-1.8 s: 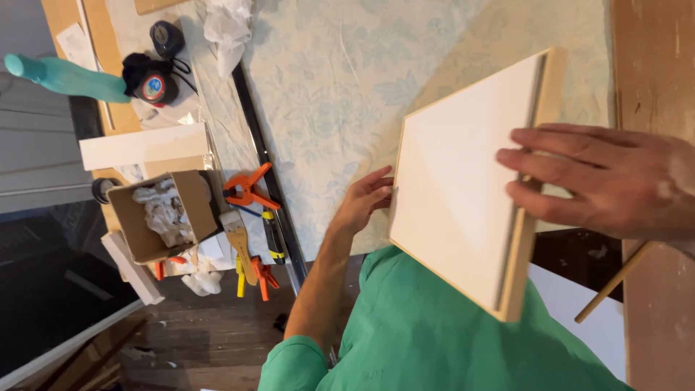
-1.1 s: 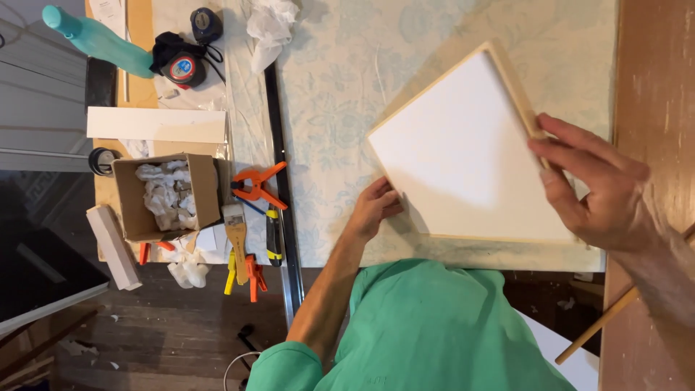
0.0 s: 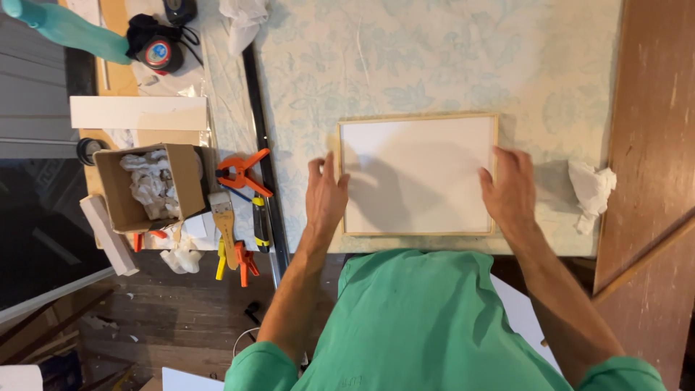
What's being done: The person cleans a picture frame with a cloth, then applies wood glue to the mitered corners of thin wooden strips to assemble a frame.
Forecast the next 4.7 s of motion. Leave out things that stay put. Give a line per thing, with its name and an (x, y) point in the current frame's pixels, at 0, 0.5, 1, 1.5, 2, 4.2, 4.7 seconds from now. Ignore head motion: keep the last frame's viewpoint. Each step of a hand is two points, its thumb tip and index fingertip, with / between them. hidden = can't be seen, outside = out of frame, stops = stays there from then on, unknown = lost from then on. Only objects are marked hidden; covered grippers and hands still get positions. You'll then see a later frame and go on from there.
light wooden picture frame with colorful abstract print: (418, 175) (412, 194) (451, 163) (466, 209) (452, 229) (460, 230) (444, 216)
left hand: (351, 179)/(336, 158) (341, 193)/(333, 191) (322, 163)/(322, 170) (287, 208)/(321, 193) (330, 200)/(356, 189) (340, 264)/(350, 226) (336, 232)/(348, 205)
right hand: (478, 174)/(492, 155) (476, 206)/(493, 203) (528, 166)/(562, 173) (620, 225)/(641, 208) (599, 267)/(635, 251) unknown

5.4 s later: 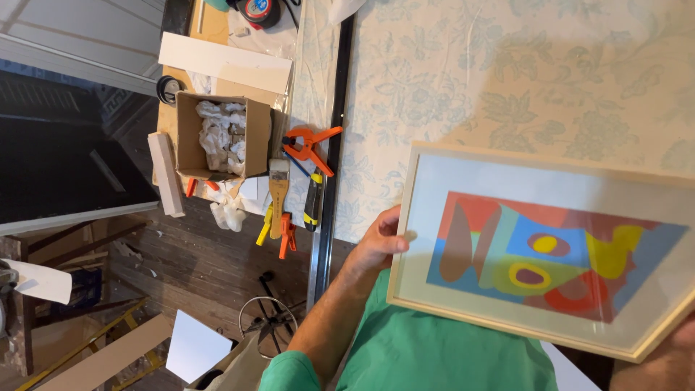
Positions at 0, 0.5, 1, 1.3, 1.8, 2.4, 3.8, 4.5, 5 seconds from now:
light wooden picture frame with colorful abstract print: (541, 253) (497, 217) (503, 206) (496, 212) (498, 220) (494, 222) (505, 207) (496, 212) (488, 225)
flat wooden-handled brush: (279, 193) (279, 193) (279, 193) (278, 195) (366, 228) (516, 156) (460, 298) (601, 360) (614, 340)
left hand: (410, 249)/(426, 217) (413, 207)/(430, 195) (444, 201)/(448, 184) (446, 209)/(451, 189) (426, 219)/(434, 197) (415, 217)/(435, 199) (419, 204)/(429, 184) (407, 200)/(427, 189) (406, 202)/(428, 189)
right hand: (694, 277)/(679, 261) (661, 219)/(654, 215) (325, 219)/(322, 210) (272, 215)/(272, 212) (361, 228)/(349, 219) (489, 129)/(509, 126) (457, 290)/(457, 282) (597, 380)/(579, 368) (595, 327)/(574, 334)

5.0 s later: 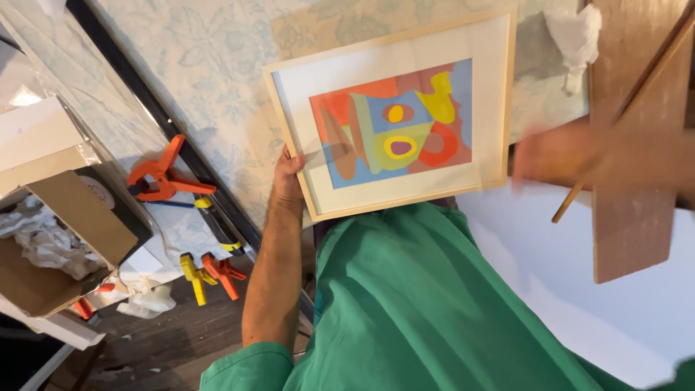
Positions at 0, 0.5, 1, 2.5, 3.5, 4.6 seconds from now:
light wooden picture frame with colorful abstract print: (394, 124) (382, 129) (360, 127) (372, 74) (355, 119) (376, 118)
flat wooden-handled brush: (559, 165) outside (499, 1) stops
left hand: (304, 158)/(318, 128) (298, 172)/(307, 142) (275, 197)/(278, 167) (275, 170)/(265, 148) (261, 185)/(256, 166) (270, 179)/(274, 171)
right hand: (536, 159)/(522, 176) outside (465, 98)/(453, 81) (512, 32)/(472, 31) (482, 76)/(458, 66) (489, 65)/(473, 56)

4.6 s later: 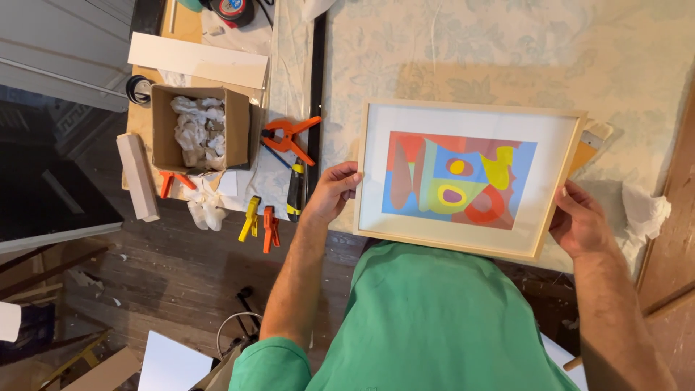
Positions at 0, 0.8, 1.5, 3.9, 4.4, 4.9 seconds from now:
light wooden picture frame with colorful abstract print: (456, 180) (450, 169) (435, 176) outside outside outside
left hand: (360, 176)/(365, 173) (353, 168)/(350, 138) (361, 173)/(355, 156) outside outside outside
right hand: (558, 192)/(549, 181) (539, 201)/(547, 179) (504, 196)/(517, 180) unknown

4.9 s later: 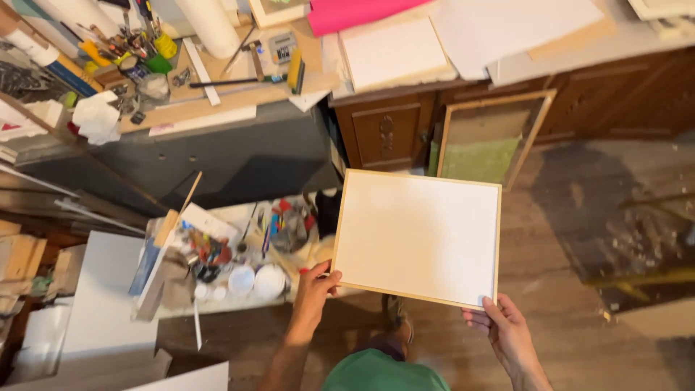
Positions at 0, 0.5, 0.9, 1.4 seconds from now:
light wooden picture frame with colorful abstract print: (417, 237) (413, 87) (397, 60) (397, 48)
left hand: (339, 274)/(340, 261) (359, 122)/(351, 121) (354, 80)/(345, 83) (357, 66)/(348, 69)
right hand: (486, 300)/(479, 300) (466, 114)/(464, 117) (437, 82)/(436, 87) (434, 78)/(434, 88)

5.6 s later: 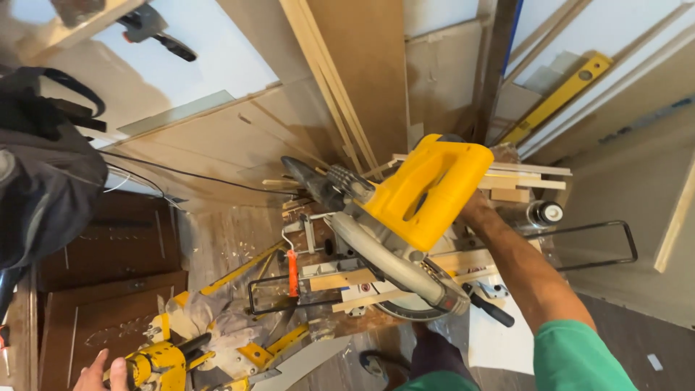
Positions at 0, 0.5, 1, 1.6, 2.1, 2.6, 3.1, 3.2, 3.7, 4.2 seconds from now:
dark mate cup with metal rim and straw: hidden (532, 296) outside outside outside outside outside outside outside (506, 217)
left hand: (120, 354)/(106, 347) (138, 344)/(133, 341) (129, 362)/(133, 358) (132, 365)/(130, 358) (134, 364)/(130, 358) (134, 363)/(130, 359) (135, 360)/(132, 358) (136, 356)/(133, 356) (136, 337)/(129, 340) (129, 346)/(129, 346)
right hand: (451, 209)/(436, 185) (535, 332)/(508, 265) outside outside outside outside outside outside outside (505, 248)/(510, 194)

